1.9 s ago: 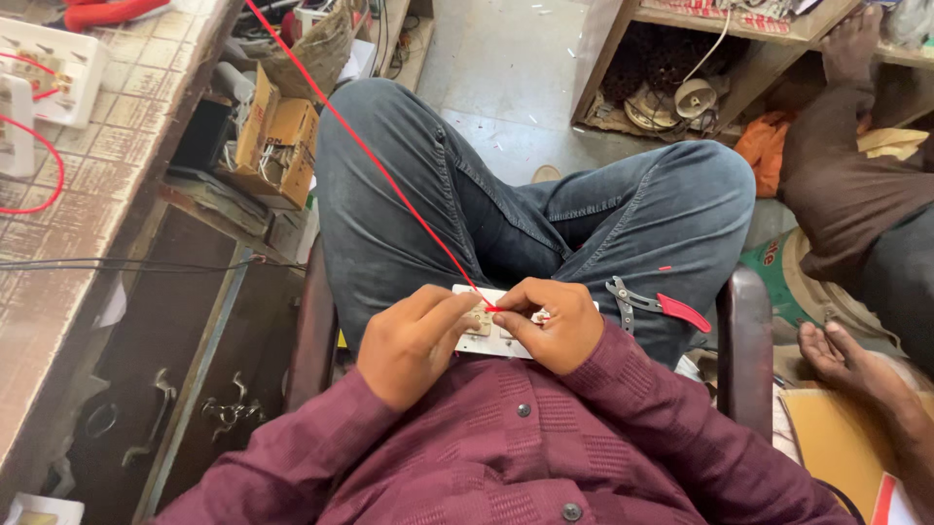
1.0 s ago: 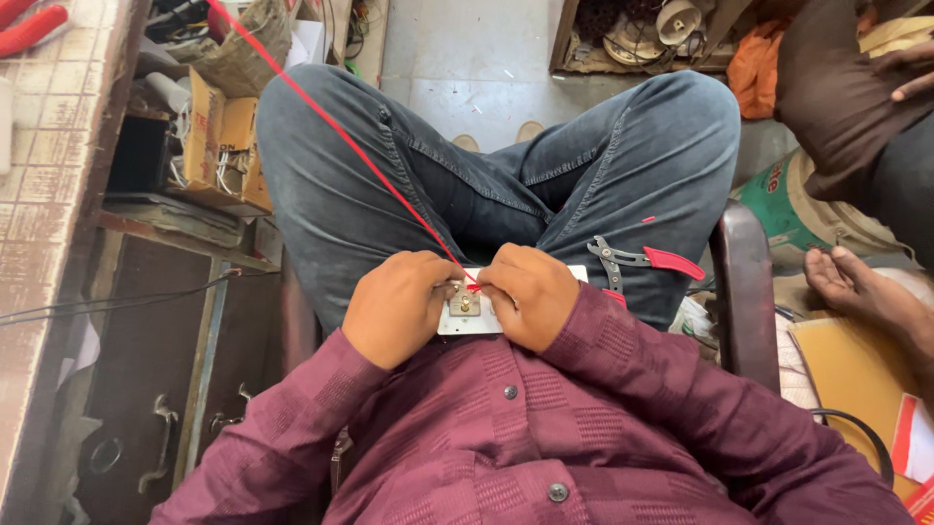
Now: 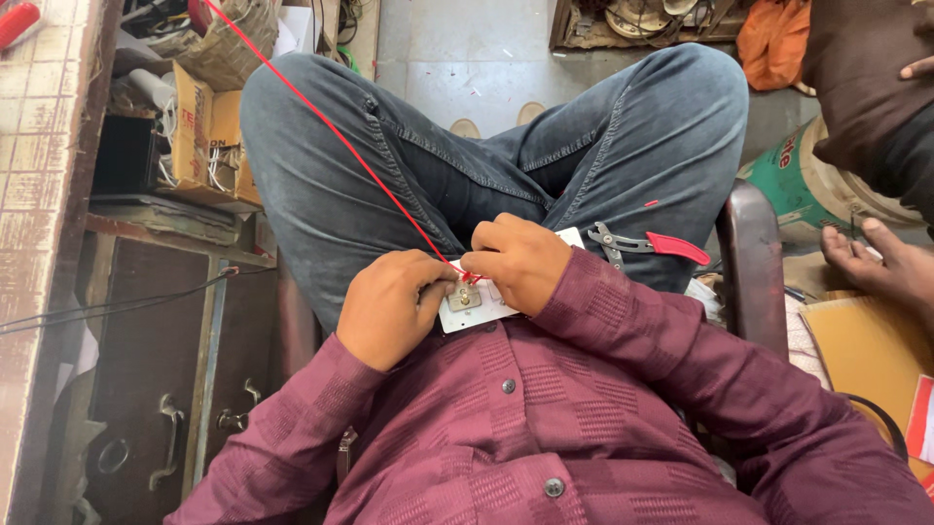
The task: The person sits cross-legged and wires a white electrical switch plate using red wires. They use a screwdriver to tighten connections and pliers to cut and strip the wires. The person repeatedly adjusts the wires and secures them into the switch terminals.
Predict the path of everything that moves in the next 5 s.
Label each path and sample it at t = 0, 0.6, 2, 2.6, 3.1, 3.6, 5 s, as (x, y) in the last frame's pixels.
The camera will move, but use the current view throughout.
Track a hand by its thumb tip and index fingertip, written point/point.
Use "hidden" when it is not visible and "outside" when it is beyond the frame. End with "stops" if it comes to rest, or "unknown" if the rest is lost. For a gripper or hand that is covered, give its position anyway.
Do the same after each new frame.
white switch plate: (490, 296) (477, 307) (497, 274) (488, 289) (482, 298) (477, 300) (496, 263)
long red wire: (347, 146) (359, 150) (332, 32) (369, 103) (364, 122) (366, 128) (284, 136)
left hand: (449, 286)/(449, 279) (452, 291)/(444, 285) (477, 264)/(475, 257) (468, 272)/(468, 255) (461, 283)/(456, 264) (458, 287)/(456, 262) (424, 219)/(430, 206)
right hand: (493, 276)/(466, 269) (473, 283)/(467, 272) (498, 245)/(498, 236) (498, 266)/(495, 259) (485, 276)/(481, 270) (476, 284)/(474, 273) (541, 237)/(532, 234)

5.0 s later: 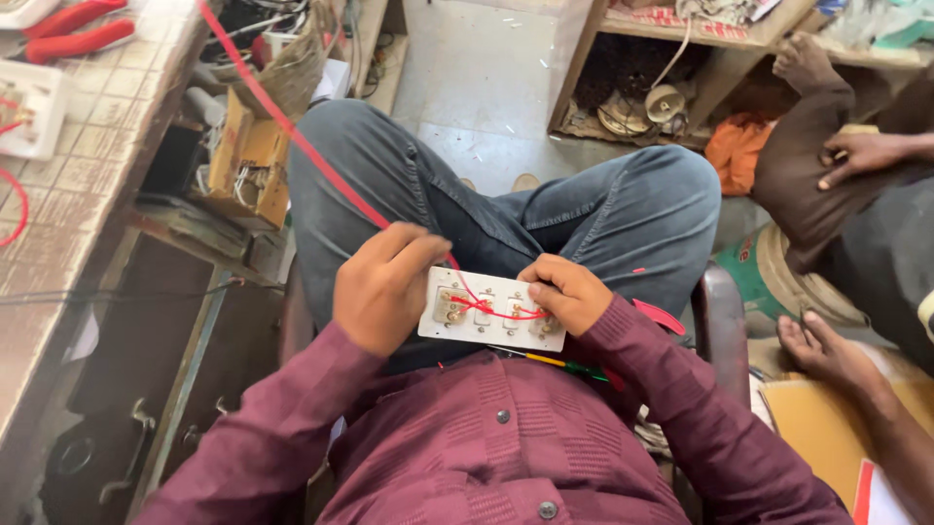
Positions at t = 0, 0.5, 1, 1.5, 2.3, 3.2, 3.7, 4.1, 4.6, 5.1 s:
white switch plate: (492, 309) (478, 284) (483, 286) (498, 299) (467, 276) (432, 316) (441, 320) (448, 323) stops
long red wire: (324, 165) (443, 119) (455, 105) (463, 108) (495, 131) (432, 159) (424, 137) (406, 135) (414, 130) (407, 140)
green and yellow screwdriver: (555, 362) (555, 362) (555, 362) (555, 362) (555, 362) (548, 361) (548, 308) (526, 282) stops
left hand: (436, 257)/(444, 246) (466, 249)/(460, 204) (475, 238)/(489, 216) (504, 273)/(501, 247) (476, 246)/(470, 224) (440, 278)/(448, 252) (449, 291)/(456, 262) (461, 281)/(466, 251) (469, 282)/(467, 254) (467, 277)/(468, 250)
right hand: (533, 292)/(524, 288) (520, 294)/(512, 275) (513, 280)/(501, 262) (514, 231)/(515, 200) (565, 219)/(568, 202) (575, 370)/(568, 356) (589, 331)/(584, 301) (585, 291)/(585, 261) stops

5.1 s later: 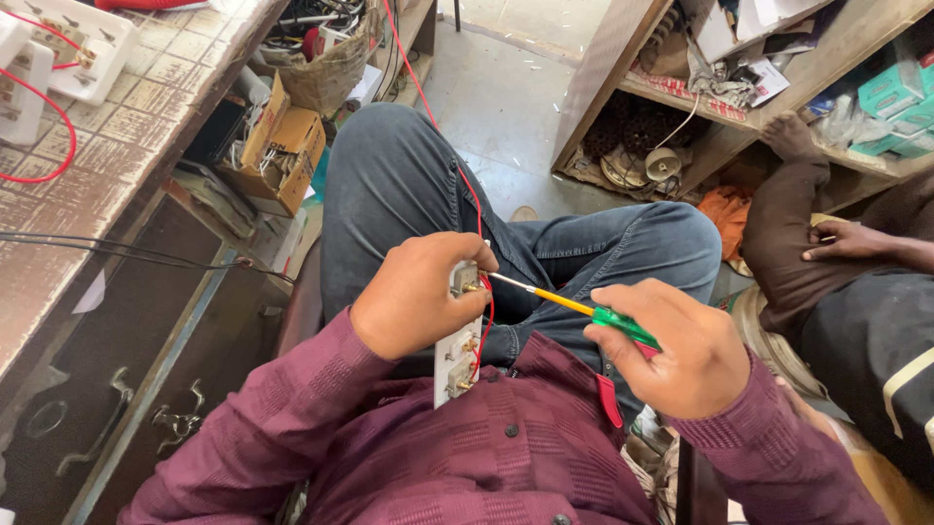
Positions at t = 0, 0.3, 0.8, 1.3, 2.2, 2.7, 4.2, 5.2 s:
white switch plate: (460, 338) (460, 339) (461, 328) (460, 331) (529, 345) (546, 342) (493, 346) (509, 318)
long red wire: (450, 153) (448, 150) (455, 136) (496, 157) (594, 209) (591, 209) (525, 189) (535, 191)
green and yellow screwdriver: (584, 308) (582, 305) (581, 303) (547, 328) (666, 334) (682, 312) hidden (636, 385)
left hand: (484, 294)/(487, 268) (486, 294)/(490, 269) (485, 298)/(489, 245) (496, 303)/(519, 257) (522, 354)/(519, 338) (533, 348)/(529, 336) (506, 312)/(487, 320) (507, 360)/(485, 349)
right hand: (598, 327)/(605, 301) (591, 324)/(603, 297) (600, 305)/(593, 308) (512, 336)/(519, 321) (604, 353)/(603, 339) (615, 341)/(622, 324) (502, 331)/(512, 323) (509, 327)/(513, 318)

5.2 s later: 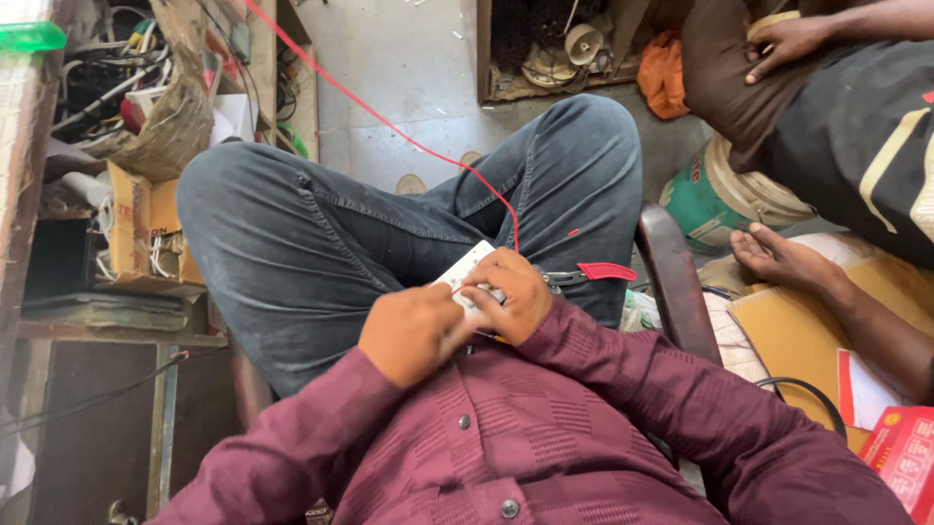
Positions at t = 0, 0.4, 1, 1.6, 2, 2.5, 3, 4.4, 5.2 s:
white switch plate: (464, 286) (443, 299) (435, 273) (461, 332) (455, 342) (442, 348) (435, 346) (427, 348) (454, 332)
long red wire: (430, 152) (406, 150) (389, 117) (330, 173) (332, 187) (347, 194) (351, 203) (353, 213) (355, 200)
left hand: (477, 328)/(454, 326) (482, 374)/(467, 366) (396, 241)/(368, 194) (402, 334)/(405, 301) (412, 340)/(405, 307) (416, 336)/(417, 327) (416, 343)/(409, 335) (417, 348)/(405, 344) (416, 373)/(379, 322)
right hand: (469, 294)/(469, 284) (477, 283)/(475, 278) (444, 235)/(448, 225) (440, 314)/(432, 310) (438, 332)/(433, 326) (440, 329)/(438, 320) (437, 336)/(439, 326) (433, 345)/(432, 335) (464, 297)/(453, 287)

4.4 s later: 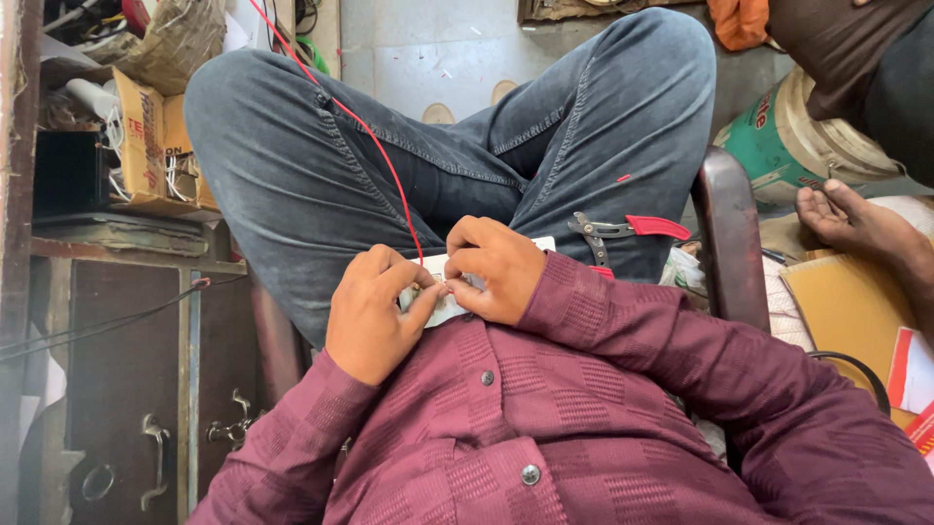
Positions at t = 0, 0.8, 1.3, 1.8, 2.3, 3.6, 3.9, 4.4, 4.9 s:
white switch plate: (450, 292) (472, 280) (407, 226) (382, 225) (381, 230) (384, 213) (383, 213) (402, 247) (426, 261)
long red wire: (376, 141) (379, 127) (414, 74) (354, 55) (349, 56) (342, 65) (344, 64) (398, 54) (421, 57)
green and yellow screwdriver: (563, 309) (563, 309) (563, 309) (580, 298) (512, 230) (530, 234) (519, 238) (570, 251) (555, 298)
left hand: (439, 291)/(427, 287) (437, 317)/(401, 262) (438, 207)/(396, 127) (435, 199)/(397, 128) (438, 202)/(402, 132) (438, 206)/(407, 140) (432, 208)/(403, 142) (447, 211)/(443, 140) (468, 220)/(465, 159)
right hand: (455, 289)/(455, 279) (491, 241)/(479, 230) (527, 220)/(526, 202) (613, 307)/(598, 295) (569, 230)/(553, 213) (546, 245)/(555, 215) (537, 254)/(540, 227) (590, 259)/(585, 257) (528, 224)/(518, 189)

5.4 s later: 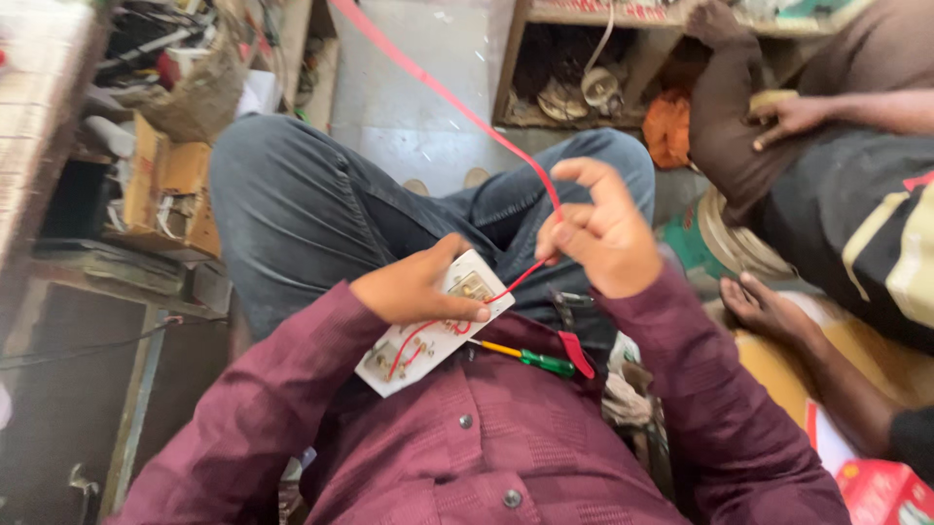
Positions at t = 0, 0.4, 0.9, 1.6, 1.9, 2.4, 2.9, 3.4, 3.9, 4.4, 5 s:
white switch plate: (433, 328) (508, 313) (508, 313) (500, 318) (497, 320) (510, 318) (498, 318) (497, 319) (494, 321) stops
long red wire: (499, 140) (518, 189) (359, 243) (321, 285) (315, 288) (353, 255) (331, 290) (341, 282) (336, 278) (327, 267) (340, 237)
red-handled wire stripper pliers: (571, 328) (571, 328) (571, 328) (571, 328) (571, 328) (571, 328) (571, 328) (599, 285) (663, 326) (573, 295) (537, 326)
left hand: (482, 318)/(472, 264) (508, 299)/(511, 257) (459, 304)/(456, 296) (446, 332)/(459, 321) (437, 325)/(436, 318) (477, 329)/(475, 327) (459, 334)/(459, 328) (462, 331)/(466, 326) (460, 330)/(459, 325) (462, 296)/(459, 294) (460, 292)/(487, 274)
right hand: (563, 225)/(558, 185) (600, 270)/(582, 264) (567, 275)/(557, 279) (604, 290)/(591, 290) (618, 292)/(606, 292) (627, 291)/(618, 283) (608, 278)/(601, 276) (579, 387)/(605, 293) (682, 420)/(684, 314) (562, 396)/(531, 317) (534, 385)/(499, 317)

